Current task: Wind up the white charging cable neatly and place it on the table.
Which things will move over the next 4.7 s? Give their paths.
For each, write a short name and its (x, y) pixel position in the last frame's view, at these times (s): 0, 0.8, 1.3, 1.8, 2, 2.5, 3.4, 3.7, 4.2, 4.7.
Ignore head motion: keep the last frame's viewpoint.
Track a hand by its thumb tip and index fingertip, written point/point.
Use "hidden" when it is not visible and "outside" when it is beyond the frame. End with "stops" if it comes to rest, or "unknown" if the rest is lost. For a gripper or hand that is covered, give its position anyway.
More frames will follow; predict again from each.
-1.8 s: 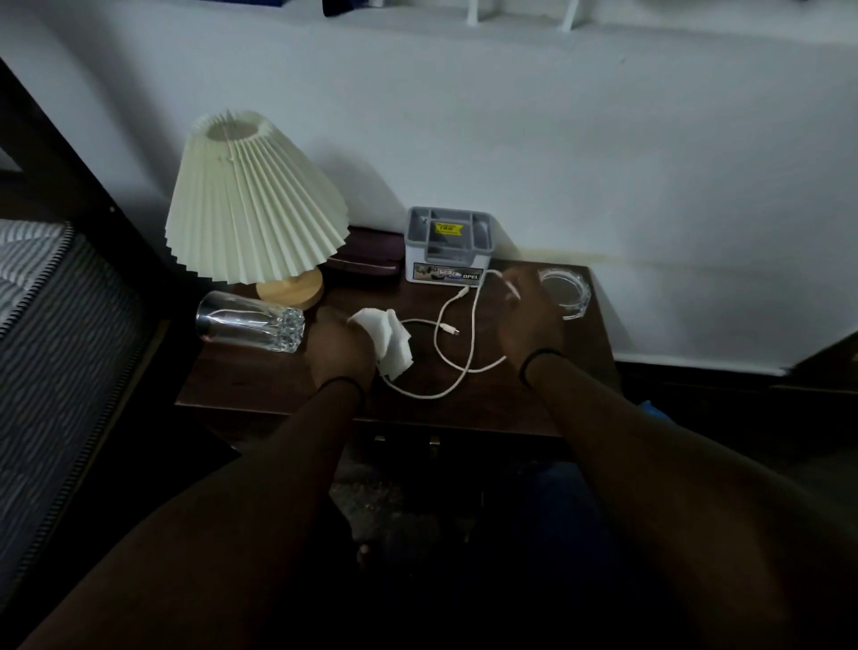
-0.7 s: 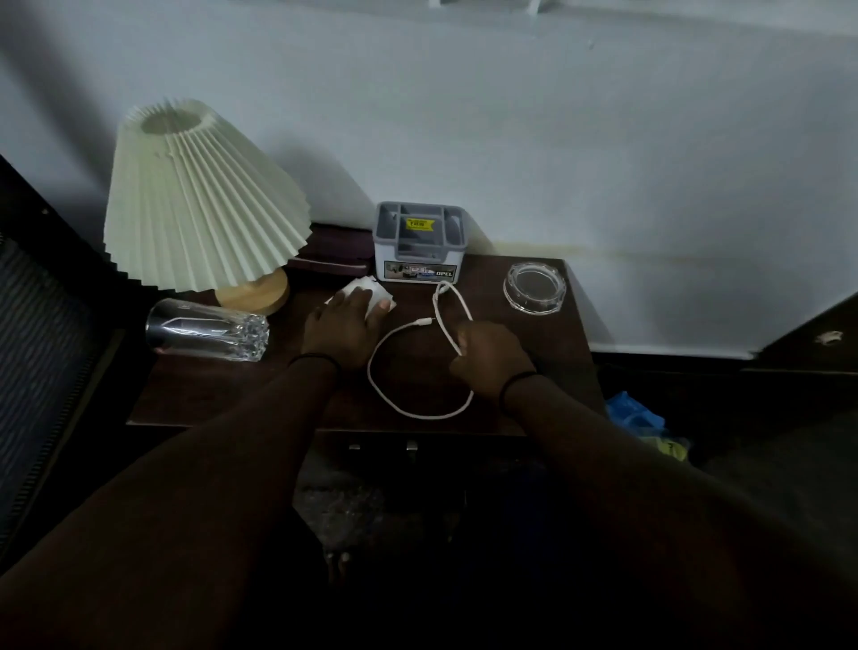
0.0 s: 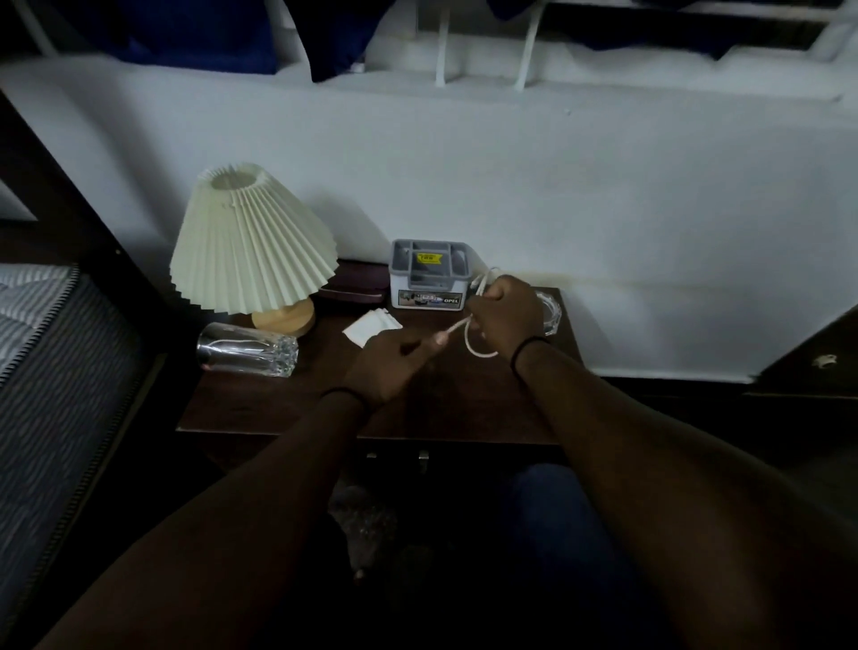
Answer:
white charging cable: (475, 319) (426, 343) (437, 311) (498, 379) (489, 373) (464, 406) (485, 343) (457, 358) (393, 237) (434, 263)
left hand: (444, 334)/(436, 368) (403, 202)/(422, 247) (394, 164)/(438, 233) (460, 286)/(478, 307) (439, 236)/(461, 254) (409, 203)/(424, 225) (384, 174)/(401, 253) (346, 72)/(311, 176) outside/(367, 1) (399, 158)/(373, 254)
right hand: (470, 304)/(485, 311) (471, 277)/(467, 291) (423, 335)/(412, 354) (488, 226)/(504, 265) (461, 297)/(451, 250) (417, 319)/(412, 331) (401, 196)/(411, 220) (439, 140)/(428, 151) (399, 245)/(383, 266) (405, 174)/(434, 182)

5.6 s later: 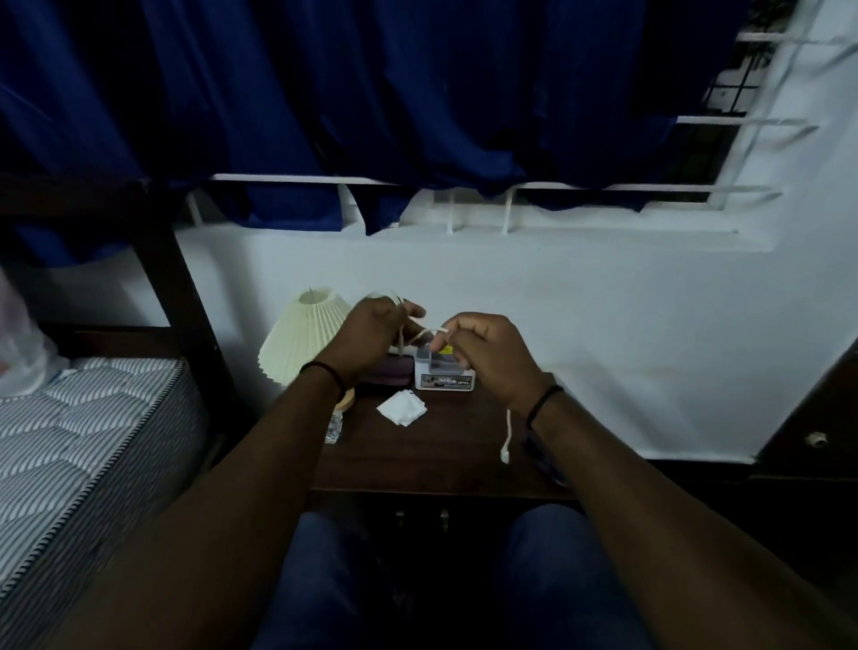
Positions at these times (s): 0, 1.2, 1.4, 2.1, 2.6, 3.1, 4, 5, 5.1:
white charging cable: (416, 332) (390, 396) (374, 389) (427, 435) (420, 438) (422, 434) (435, 419) (478, 410) (474, 411)
left hand: (406, 307)/(421, 323) (381, 356)/(396, 354) (399, 386)/(409, 396) (425, 401)/(414, 422) (419, 403)/(410, 420) (417, 405)/(421, 416) (421, 408)/(424, 415) (464, 396)/(462, 407) (462, 400)/(461, 411)
right hand: (454, 334)/(438, 350) (417, 425)/(416, 434) (407, 435)/(406, 444) (439, 415)/(424, 407) (427, 415)/(416, 422) (433, 424)/(426, 410) (446, 409)/(443, 401) (483, 404)/(488, 401) (480, 405)/(486, 401)

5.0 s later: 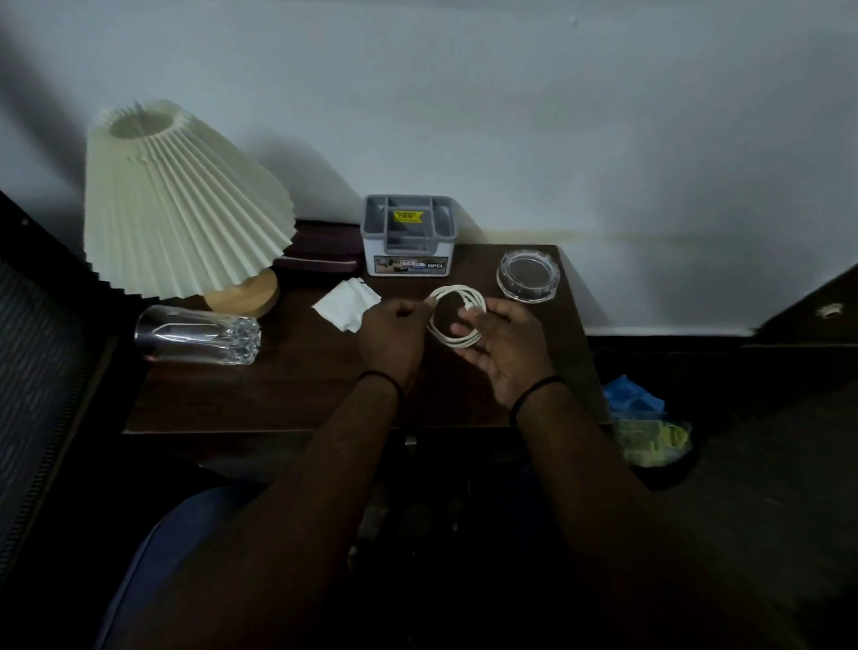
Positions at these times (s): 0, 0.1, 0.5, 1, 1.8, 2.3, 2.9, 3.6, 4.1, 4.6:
white charging cable: (456, 316) (451, 317) (440, 314) (441, 321) (437, 323) (439, 324) (481, 262) (469, 251) stops
left hand: (435, 296)/(432, 313) (432, 302)/(431, 317) (417, 306)/(428, 302) (420, 311)/(433, 311) (429, 326)/(425, 314) (425, 321)/(426, 318) (441, 292)/(444, 293) (452, 294)/(452, 297) (450, 292)/(451, 293) (428, 287)/(432, 290)
right hand: (464, 310)/(471, 301) (460, 310)/(468, 301) (451, 312)/(458, 303) (452, 316)/(460, 308) (449, 318)/(459, 307) (451, 320)/(461, 309) (485, 256)/(502, 253) (472, 239)/(482, 236) (479, 249)/(478, 248) (488, 247)/(480, 248)

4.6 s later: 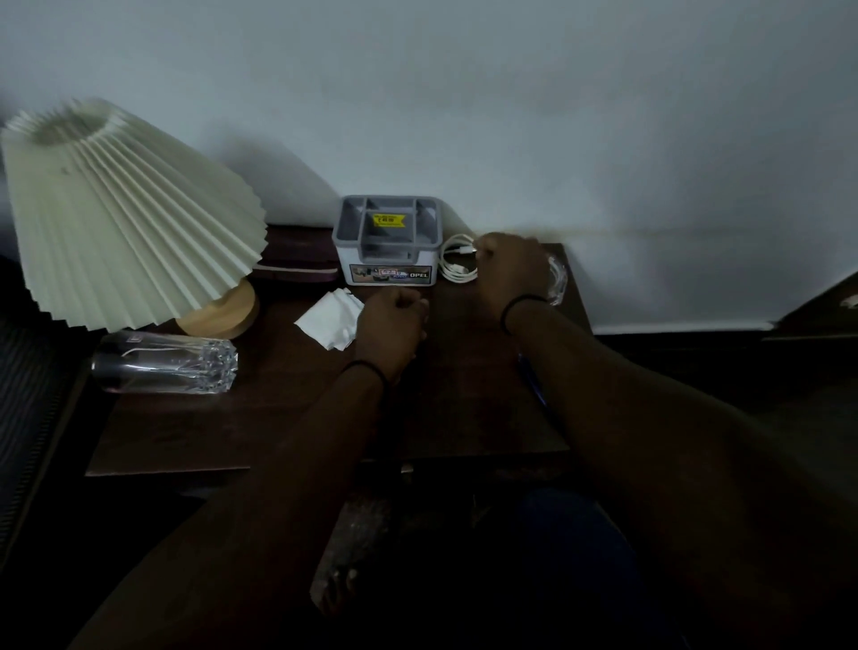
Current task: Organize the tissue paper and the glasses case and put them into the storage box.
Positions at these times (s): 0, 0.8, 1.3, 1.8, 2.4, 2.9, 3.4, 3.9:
white tissue paper: (330, 319) (330, 319) (330, 319) (335, 316) (354, 325) (380, 342) (382, 344) (374, 351)
blue folded eyeglasses: (535, 386) (535, 386) (535, 386) (535, 386) (535, 386) (535, 386) (563, 404) (479, 350)
left hand: (421, 299)/(426, 302) (388, 346)/(385, 343) (383, 319)/(389, 320) (332, 349)/(328, 327) (322, 314)/(326, 318) (358, 309)/(355, 341) (377, 354)/(366, 342) (371, 354)/(362, 340)
right hand: (486, 251)/(477, 252) (508, 302)/(521, 271) (471, 305)/(476, 290) (379, 336)/(378, 331) (362, 314)/(386, 319) (397, 332)/(396, 330) (510, 336)/(516, 331) (473, 355)/(478, 341)

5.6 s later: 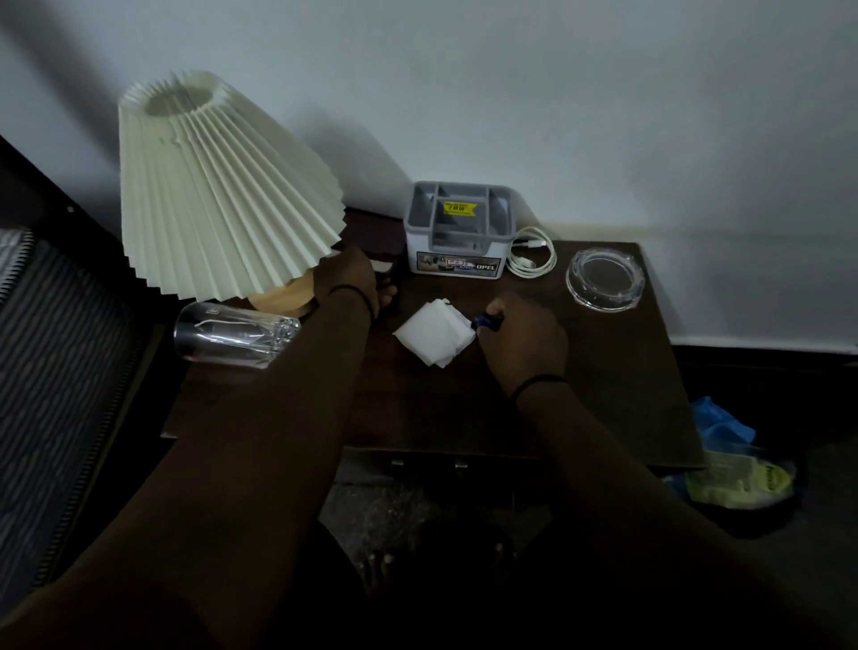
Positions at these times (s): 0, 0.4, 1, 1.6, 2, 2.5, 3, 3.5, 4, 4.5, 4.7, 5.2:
maroon glasses case: (371, 244) (372, 255) (382, 271) (406, 326) (407, 322) (423, 326) (454, 291) (448, 312) (433, 321) (424, 324) (442, 330) (393, 318)
blue folded eyeglasses: (488, 322) (488, 323) (485, 327) (502, 339) (532, 319) (437, 303) (433, 304) (433, 320) (425, 329) hidden hidden hidden
left hand: (356, 257)/(384, 273) (339, 254)/(344, 260) (382, 296)/(379, 299) (390, 355)/(389, 324) (393, 338)/(392, 310) (387, 304)/(433, 313) (423, 320)/(470, 319) (404, 310)/(452, 307) (402, 316)/(456, 315) (441, 308)/(465, 312) (443, 313)/(463, 321) (393, 299)/(404, 318)
right hand: (483, 325)/(490, 316) (484, 328)/(489, 316) (500, 312)/(499, 312) (508, 352)/(518, 337) (535, 316)/(541, 317) (466, 299)/(472, 321) (453, 319)/(464, 330) (522, 283)/(517, 286) (451, 316)/(461, 286) (457, 326)/(444, 306) (480, 319)/(472, 304) (376, 366)/(408, 339)

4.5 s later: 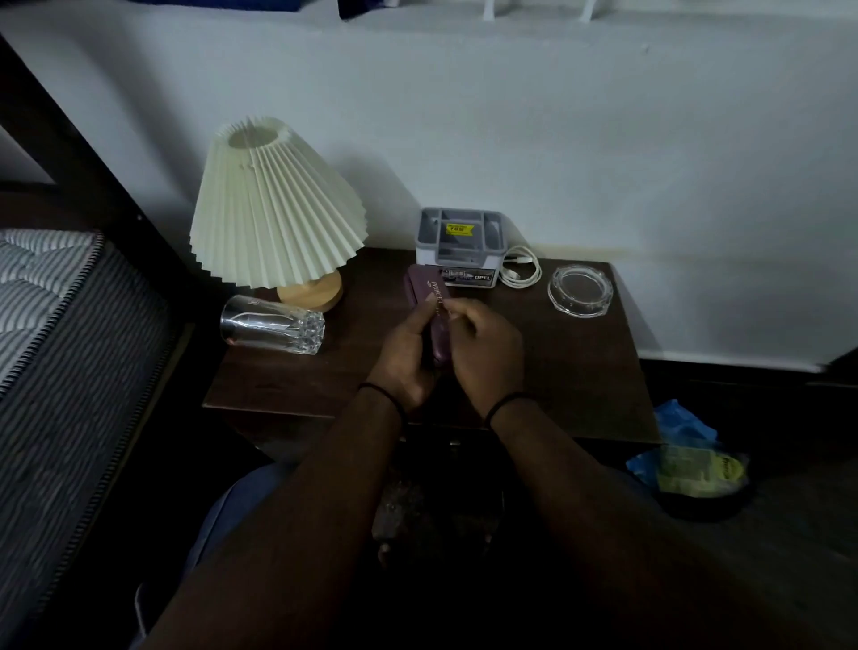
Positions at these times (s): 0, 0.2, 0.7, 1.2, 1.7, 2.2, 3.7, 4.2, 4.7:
white tissue paper: (459, 326) (459, 326) (459, 326) (459, 326) (459, 326) (419, 295) (445, 303) (431, 292) (442, 308)
maroon glasses case: (429, 308) (442, 315) (404, 305) (383, 288) (383, 269) stops
left hand: (441, 301)/(461, 308) (443, 307)/(459, 315) (403, 295)/(411, 313) (372, 282)/(389, 300) (381, 280)/(388, 282) (392, 294)/(368, 285) (436, 313)/(434, 309) (398, 300)/(405, 299) (409, 298)/(420, 294)
right hand: (455, 315)/(444, 300) (473, 310)/(467, 299) (388, 345)/(414, 327) (412, 313)/(410, 318) (404, 302)/(398, 308) (436, 303)/(437, 296) (446, 288)/(458, 300) (463, 324)/(449, 311) (439, 320)/(446, 309)

